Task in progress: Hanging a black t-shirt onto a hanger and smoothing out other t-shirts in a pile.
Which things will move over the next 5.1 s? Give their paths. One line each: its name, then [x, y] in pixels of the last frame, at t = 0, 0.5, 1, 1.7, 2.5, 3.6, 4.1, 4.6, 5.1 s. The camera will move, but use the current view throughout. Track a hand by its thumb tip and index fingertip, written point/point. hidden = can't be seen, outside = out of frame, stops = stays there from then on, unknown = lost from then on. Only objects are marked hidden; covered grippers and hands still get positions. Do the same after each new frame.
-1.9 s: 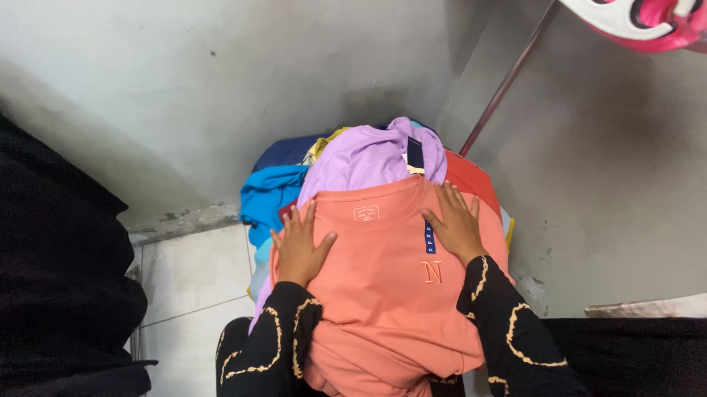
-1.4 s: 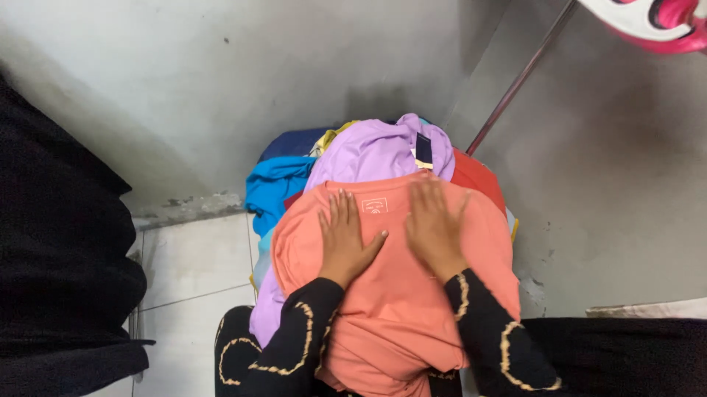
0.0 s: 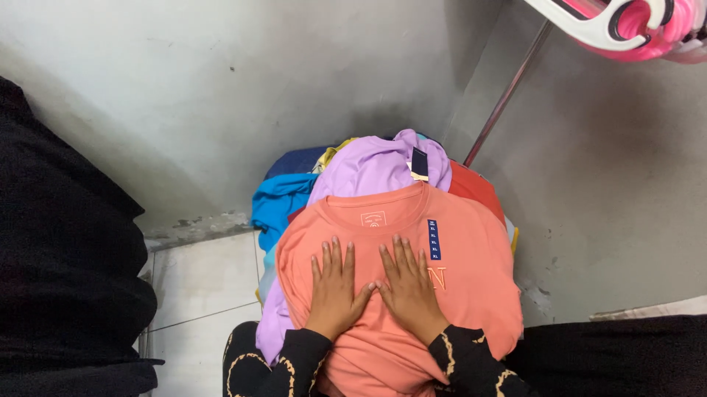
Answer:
coral pink t-shirt: [393, 287] [396, 289] [404, 287] [434, 300] [465, 339] [463, 312] [426, 259] [406, 271] [417, 276]
left hand: [375, 285]/[349, 245] [379, 275]/[369, 239] [315, 240]/[283, 218] [379, 264]/[386, 253] [505, 295]/[522, 295] [320, 305]/[331, 304] [305, 190]/[286, 175] [337, 324]/[345, 290] [336, 294]/[344, 280]
right hand: [376, 282]/[384, 245] [378, 268]/[380, 232] [378, 269]/[384, 231] [414, 263]/[401, 248] [467, 337]/[444, 321] [583, 223]/[567, 222] [541, 184]/[537, 174] [474, 285]/[501, 286] [534, 256]/[535, 247]

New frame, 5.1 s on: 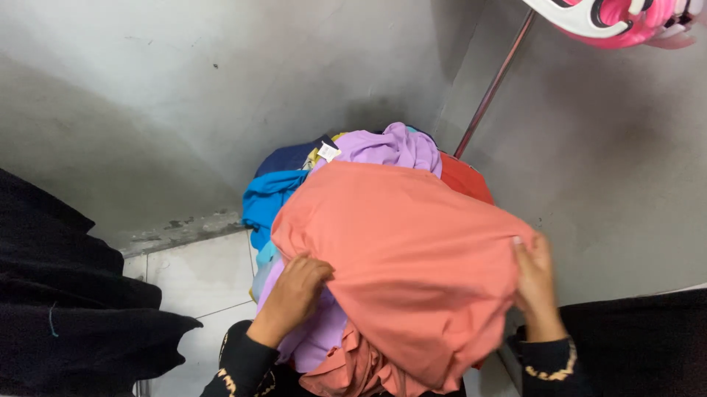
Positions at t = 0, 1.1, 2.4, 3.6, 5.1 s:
coral pink t-shirt: [403, 265] [390, 289] [398, 283] [392, 282] [390, 284]
left hand: [323, 285]/[331, 271] [298, 218]/[298, 209] [346, 274]/[321, 223] [394, 248]/[374, 210] [316, 210]/[315, 201]
right hand: [517, 242]/[517, 233] [472, 206]/[463, 207] [436, 234]/[457, 209] [375, 234]/[394, 204] [442, 202]/[444, 189]

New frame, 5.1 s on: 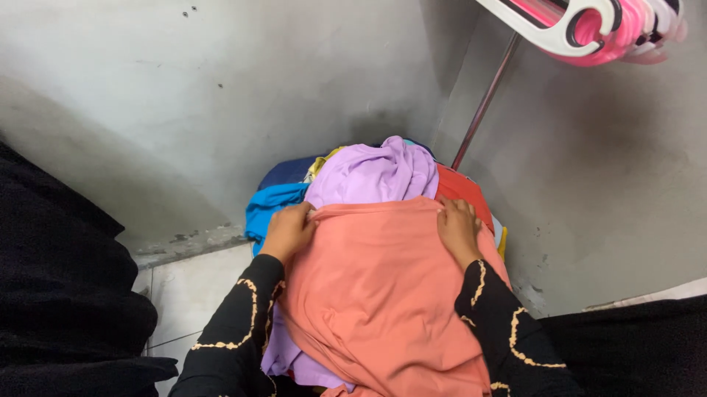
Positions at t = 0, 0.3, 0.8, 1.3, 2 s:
coral pink t-shirt: [389, 296] [388, 309] [399, 328] [396, 324] [402, 318]
left hand: [313, 223]/[313, 214] [298, 247]/[300, 235] [305, 304]/[307, 301] [371, 303]/[364, 260] [398, 295]/[377, 249]
right hand: [438, 213]/[440, 200] [467, 231]/[471, 222] [497, 284]/[490, 279] [410, 275]/[416, 250] [401, 263]/[429, 230]

